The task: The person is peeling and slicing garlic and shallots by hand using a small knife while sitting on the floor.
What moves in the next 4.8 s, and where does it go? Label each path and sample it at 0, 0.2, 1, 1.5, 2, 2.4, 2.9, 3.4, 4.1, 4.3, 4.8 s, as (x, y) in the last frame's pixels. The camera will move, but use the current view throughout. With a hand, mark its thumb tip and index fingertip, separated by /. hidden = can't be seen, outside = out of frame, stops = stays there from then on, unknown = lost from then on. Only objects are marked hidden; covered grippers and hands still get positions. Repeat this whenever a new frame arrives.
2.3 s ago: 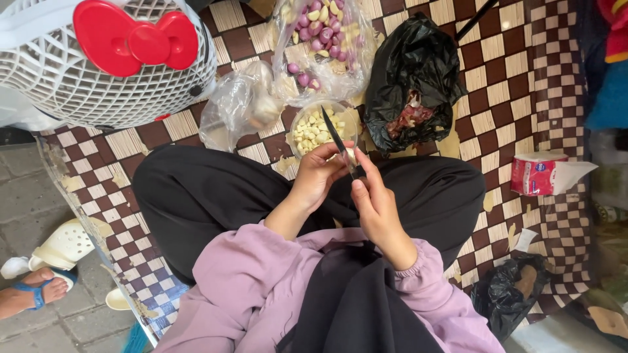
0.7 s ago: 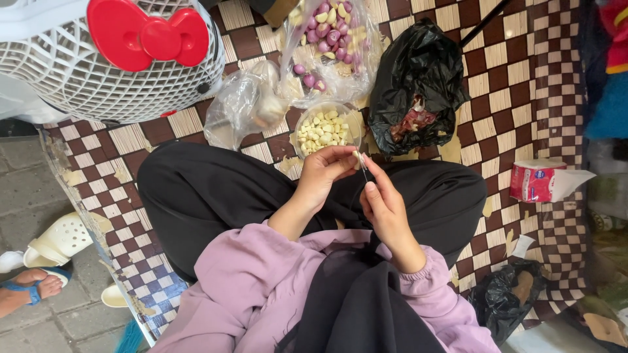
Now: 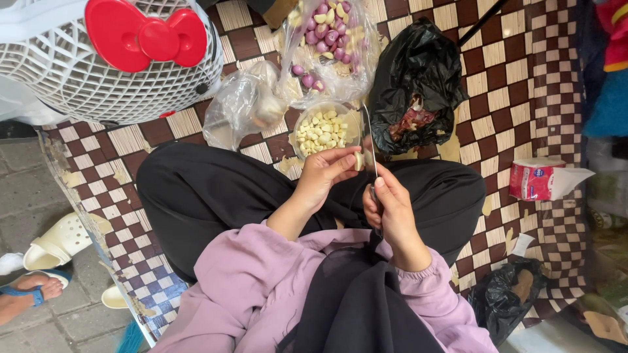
small kitchen knife: (372, 154) (370, 153) (362, 168) (387, 146) (421, 122) (424, 111) (383, 128) (385, 123) (390, 125) (393, 122) (405, 118)
plump garlic clove: (358, 161) (358, 158) (354, 153) (352, 153) (342, 140) (324, 116) (350, 147) (362, 150) (366, 148) (367, 147) (377, 141)
left hand: (356, 158)/(357, 148) (359, 159)/(357, 147) (355, 159)/(349, 145) (347, 154)/(351, 136) (339, 138)/(335, 131) (332, 123)/(324, 109) (349, 152)/(344, 125) (354, 157)/(356, 137) (342, 143)/(345, 129) (347, 139)/(347, 121) unknown
right hand: (380, 178)/(366, 159) (380, 179)/(367, 159) (369, 180)/(360, 159) (398, 167)/(389, 148) (424, 129)/(422, 123) (427, 125)/(430, 118) (374, 152)/(410, 122) (367, 155)/(402, 125) (371, 152)/(404, 123) (372, 149)/(406, 120) (381, 147)/(422, 116)

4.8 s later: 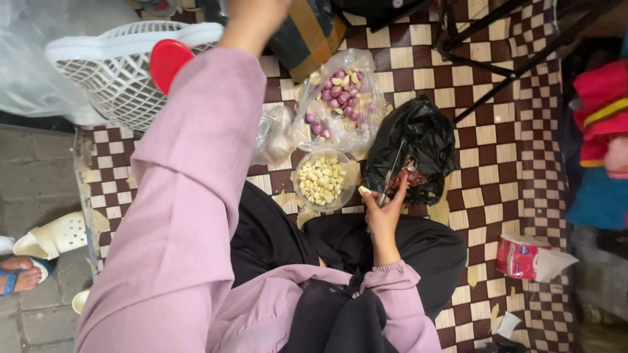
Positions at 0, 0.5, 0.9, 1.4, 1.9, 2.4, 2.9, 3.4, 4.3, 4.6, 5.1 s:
small kitchen knife: (391, 174) (390, 172) (389, 171) (391, 169) (389, 171) (390, 169) (384, 173) (352, 188) (330, 206) (380, 179) (408, 175)
plump garlic clove: (364, 190) (364, 187) (363, 188) (363, 187) (363, 187) (363, 187) (357, 191) (328, 205) stops
black parcel with brown tape: (304, 34) (304, 34) (289, 14) (244, 10) (218, 5) (215, 8) (231, 78) stops
right hand: (367, 196)/(405, 174) (368, 193)/(407, 173) (366, 193)/(404, 174) (367, 191)/(406, 175) (367, 193)/(403, 173) (367, 192)/(402, 172) (360, 196)/(399, 175) (332, 213)/(374, 183) (334, 213)/(331, 200) (380, 196)/(380, 182) (408, 191)/(409, 184)

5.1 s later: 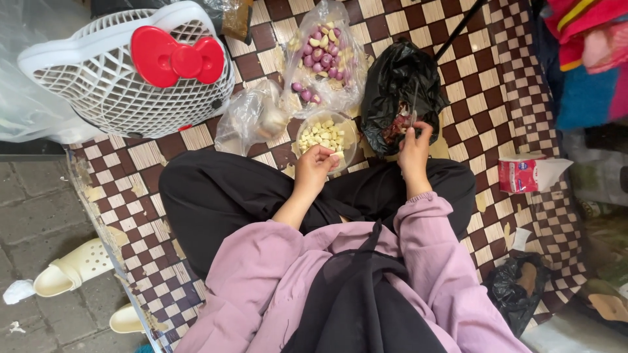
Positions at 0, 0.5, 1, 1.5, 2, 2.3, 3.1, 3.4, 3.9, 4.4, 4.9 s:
small kitchen knife: (412, 114) (409, 112) (390, 120) (347, 156) (341, 142) (344, 143) (335, 141) (338, 141) (354, 147) (374, 144) (375, 142)
left hand: (336, 157)/(332, 153) (335, 157)/(331, 152) (337, 154)/(333, 150) (339, 155)/(335, 152) (339, 156)/(340, 157) (340, 158)/(338, 154) (337, 154)/(337, 156) (339, 154)/(337, 153) (320, 124)/(321, 113) (316, 71)/(319, 72) (327, 81)/(328, 74)
right hand: (415, 129)/(415, 123) (411, 129)/(415, 119) (395, 140)/(394, 128) (348, 164)/(342, 153) (354, 159)/(344, 152) (354, 153)/(346, 149) (349, 156)/(338, 150) (349, 152)/(340, 150) (361, 152)/(362, 140) (384, 155)/(385, 141) (386, 156)/(384, 141)

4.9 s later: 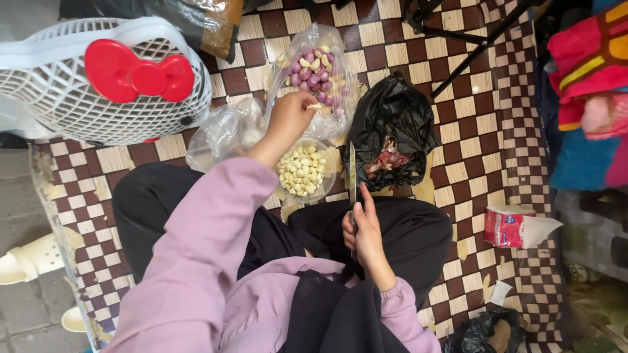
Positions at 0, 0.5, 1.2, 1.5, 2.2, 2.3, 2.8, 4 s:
small kitchen knife: (352, 186) (372, 172) (426, 151) (398, 171) (312, 189) (312, 189) (305, 169) (308, 193)
slim garlic clove: (314, 106) (329, 198) (313, 195) (305, 188) stops
left hand: (313, 113)/(315, 107) (323, 201)/(326, 196) (306, 198)/(310, 193) (304, 190)/(306, 185) (300, 189)/(304, 187) (302, 189)/(305, 187) (302, 185)/(303, 183) (300, 186)/(302, 182)
right hand: (361, 204)/(363, 185) (344, 208)/(398, 168) (393, 170)/(447, 145) (391, 172)/(408, 157) (313, 199)/(308, 186) (314, 196)/(309, 187) (317, 186)/(310, 182) (306, 198)/(305, 182)

